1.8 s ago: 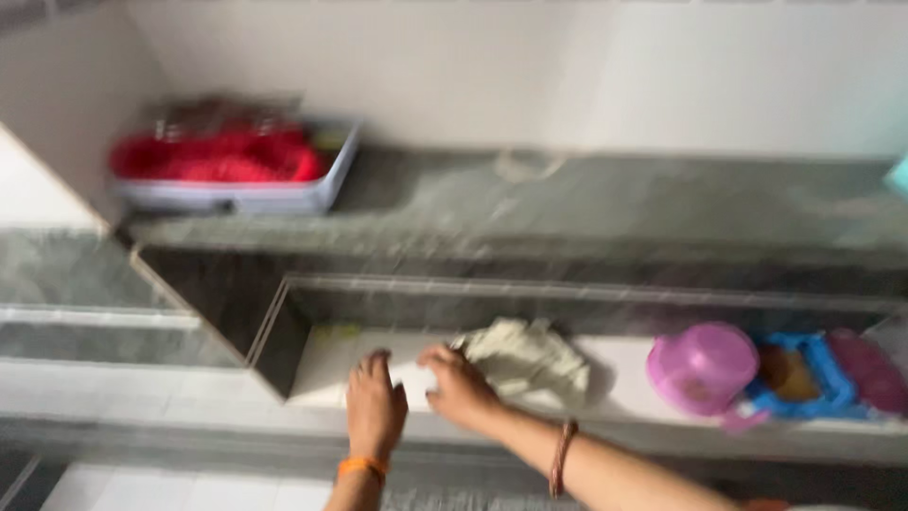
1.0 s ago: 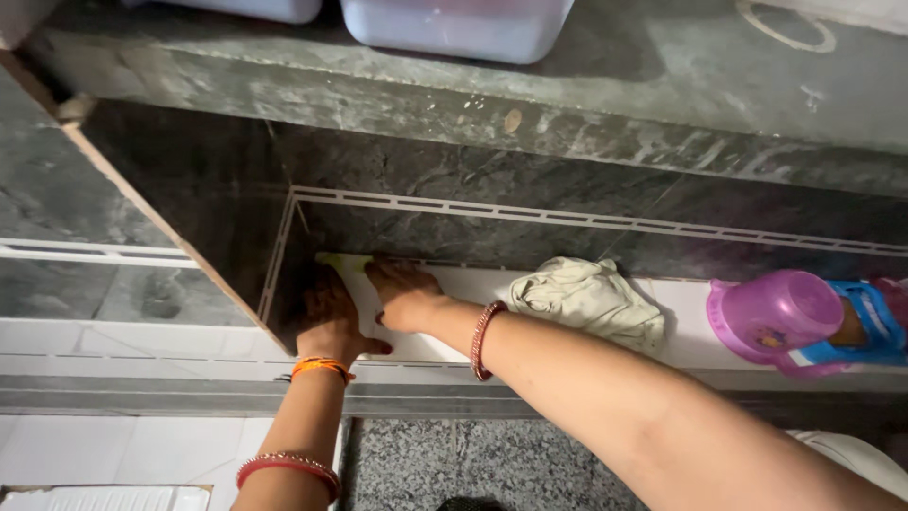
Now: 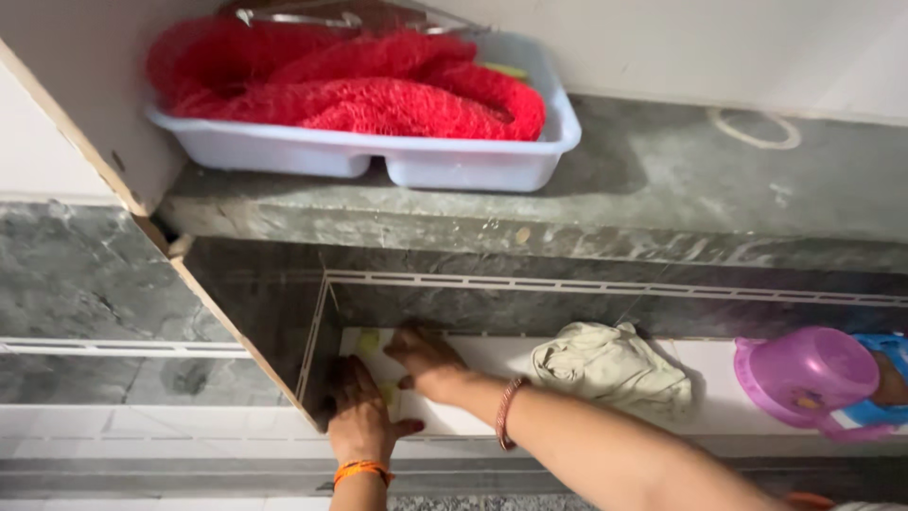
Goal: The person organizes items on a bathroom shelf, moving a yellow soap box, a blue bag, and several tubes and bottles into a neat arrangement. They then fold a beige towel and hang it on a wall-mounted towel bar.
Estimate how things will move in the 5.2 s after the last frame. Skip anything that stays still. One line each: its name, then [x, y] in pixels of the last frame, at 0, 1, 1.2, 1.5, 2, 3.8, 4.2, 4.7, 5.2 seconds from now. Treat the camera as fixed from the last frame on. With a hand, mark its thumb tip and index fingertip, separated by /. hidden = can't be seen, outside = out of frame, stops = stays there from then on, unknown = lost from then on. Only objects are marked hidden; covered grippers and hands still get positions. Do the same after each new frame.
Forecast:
green soap sliver: [387, 393] [402, 354] [418, 340] [421, 336] [418, 318] hidden hidden hidden hidden
green soap sliver: [369, 342] [431, 353] [447, 335] [427, 325] [431, 327] hidden hidden hidden hidden
left hand: [424, 427]/[350, 356] [406, 372]/[384, 340] [424, 349]/[393, 316] [426, 350]/[384, 323] [417, 341]/[368, 309] [767, 271]/[817, 276] unknown
right hand: [404, 387]/[383, 351] [417, 345]/[425, 329] [436, 331]/[444, 318] [431, 332]/[432, 315] [443, 324]/[441, 311] outside unknown

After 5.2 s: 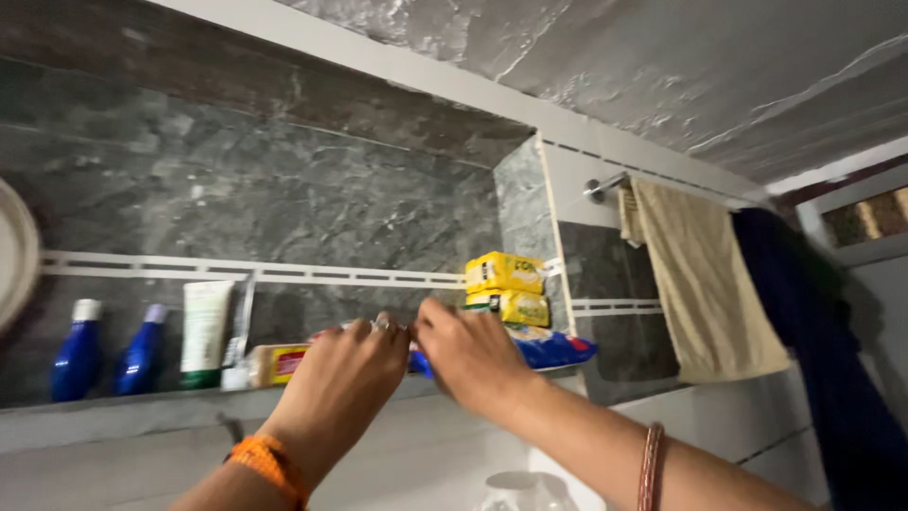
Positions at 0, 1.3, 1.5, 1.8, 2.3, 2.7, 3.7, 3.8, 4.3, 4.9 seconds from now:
yellow No.1 soap pack: [504, 274] [519, 277] [522, 278] [525, 279] [519, 276] [517, 277] [512, 272] [515, 275] [511, 279] [512, 287]
left hand: [380, 362]/[387, 339] [536, 304]/[477, 279] [535, 301]/[479, 283] [532, 293]/[481, 280] [520, 290]/[477, 278] [510, 288]/[476, 276] [530, 298]/[472, 271] [532, 302]/[480, 281] [517, 312]/[485, 292] [438, 305]/[435, 297]
right hand: [434, 345]/[427, 340] [539, 317]/[531, 269] [543, 308]/[533, 271] [546, 309]/[527, 280] [544, 308]/[533, 298] [537, 310]/[528, 298] [535, 313]/[522, 266] [536, 320]/[523, 271] [531, 316]/[528, 269] [485, 331]/[480, 318]

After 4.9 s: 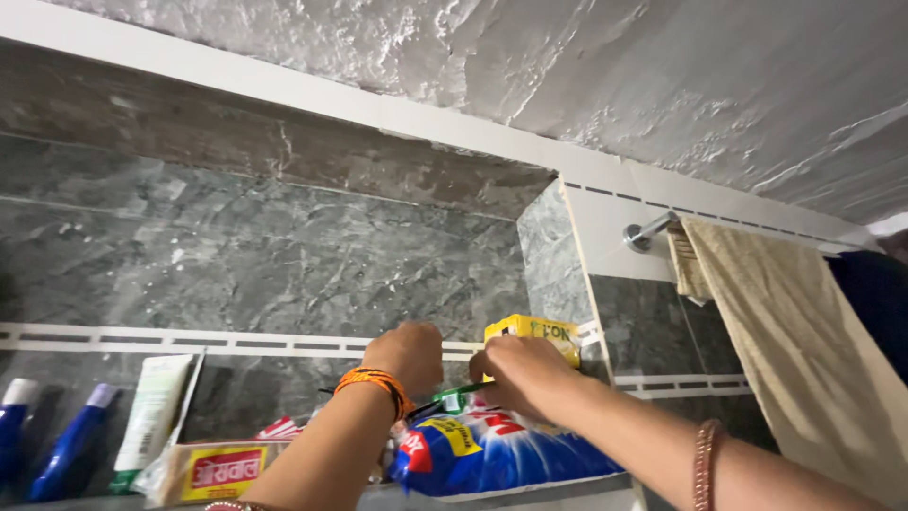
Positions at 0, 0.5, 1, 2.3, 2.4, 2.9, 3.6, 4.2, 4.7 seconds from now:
crumpled printed sachet strip: [378, 414] [378, 414] [378, 414] [378, 414] [378, 414] [381, 413] [332, 344] [410, 340] [327, 302]
left hand: [428, 367]/[427, 357] [363, 376]/[364, 370] [332, 373]/[336, 373] [220, 392]/[236, 391] [243, 385]/[258, 383] [361, 412]/[353, 395] [300, 350]/[307, 336] [377, 352]/[385, 343] [275, 322]/[286, 322]
right hand: [484, 400]/[479, 383] [426, 409]/[407, 392] [461, 315]/[459, 314] [302, 390]/[287, 376] [333, 384]/[321, 373] [378, 424]/[379, 409] [368, 346]/[354, 314] [433, 337]/[410, 318] [343, 310]/[319, 282]

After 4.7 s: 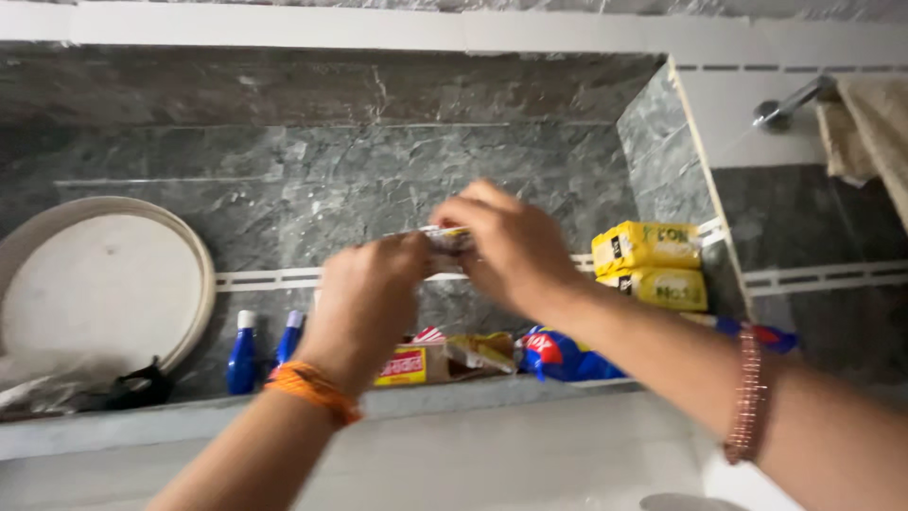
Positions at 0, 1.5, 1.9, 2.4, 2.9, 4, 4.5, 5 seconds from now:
brown Oswal soap packet: [440, 361] [440, 361] [440, 361] [440, 361] [440, 361] [430, 363] [433, 364] [460, 360]
black Pond's tube: [310, 336] [310, 336] [310, 336] [310, 336] [310, 336] [310, 336] [243, 382] [254, 382]
crumpled printed sachet strip: [445, 241] [262, 379] stops
silvery brown sachet strip: hidden hidden [361, 328] [206, 387] [214, 395] stops
left hand: [408, 263]/[416, 261] [378, 368]/[360, 327] [337, 377]/[327, 297] [159, 388]/[182, 356] [338, 394]/[334, 378] [414, 378]/[406, 341] [352, 338]/[359, 338] [364, 370]/[357, 365]
right hand: [461, 246]/[440, 225] [380, 333]/[382, 343] [362, 321]/[349, 315] [215, 376]/[205, 376] [395, 305]/[432, 316] [460, 403]/[426, 359] [471, 380]/[418, 335] [491, 386]/[454, 330]

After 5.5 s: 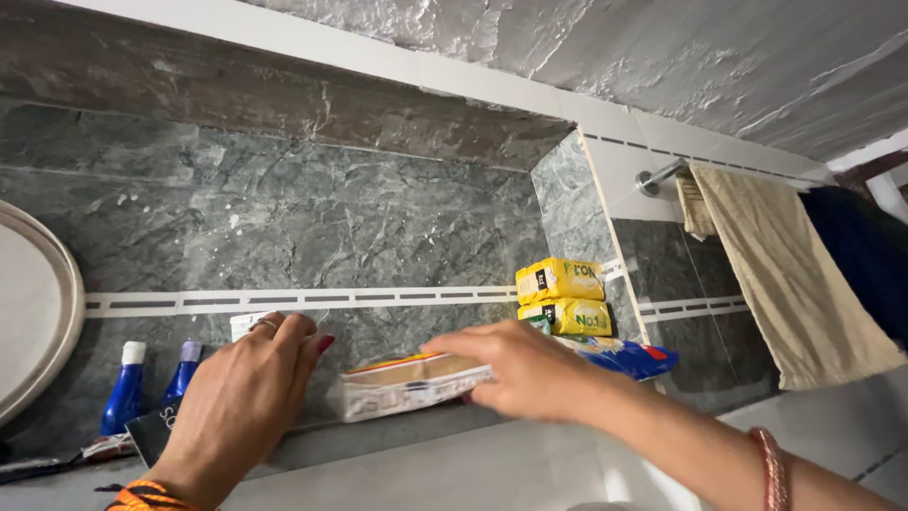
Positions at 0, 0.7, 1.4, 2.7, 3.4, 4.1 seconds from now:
brown Oswal soap packet: [418, 386] [380, 394] stops
black Pond's tube: [156, 431] [219, 362] [319, 281] [259, 346] [234, 345] [234, 345]
crumpled printed sachet strip: [193, 422] [193, 422] [193, 422] [193, 422] [179, 427] [378, 323]
left hand: [319, 346]/[300, 338] [366, 278]/[348, 278] [278, 261]/[277, 252] [199, 380]/[209, 356] [165, 362]/[155, 345] [308, 339]/[320, 322]
right hand: [477, 395]/[431, 347] [436, 343]/[416, 280] [337, 268]/[356, 232] [277, 386]/[281, 380] [204, 441]/[205, 414] [386, 310]/[377, 305]

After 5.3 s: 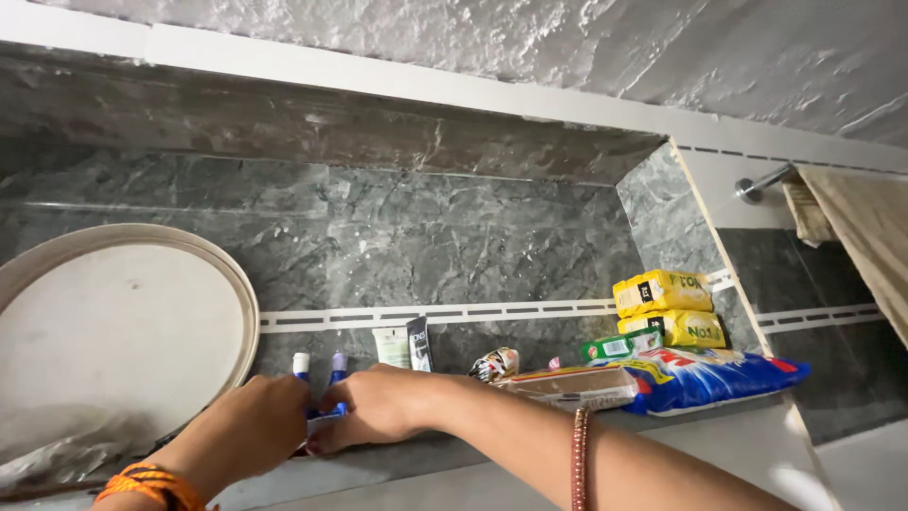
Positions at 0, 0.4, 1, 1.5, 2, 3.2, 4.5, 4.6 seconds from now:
silvery brown sachet strip: [315, 433] [320, 426] [316, 422] [449, 293] [536, 347] [542, 363] [457, 364] hidden
left hand: [292, 424]/[292, 429] [314, 427]/[312, 429] [307, 404]/[297, 377] [392, 311]/[407, 282] [492, 365]/[488, 361] [521, 346]/[499, 357] [222, 418]/[254, 399] [263, 391]/[300, 345]
right hand: [318, 453]/[323, 430] [320, 451]/[325, 429] [331, 421]/[328, 412] [475, 286]/[453, 270] [555, 336]/[543, 332] [568, 355]/[548, 353] [283, 422]/[282, 415] [340, 353]/[317, 342]

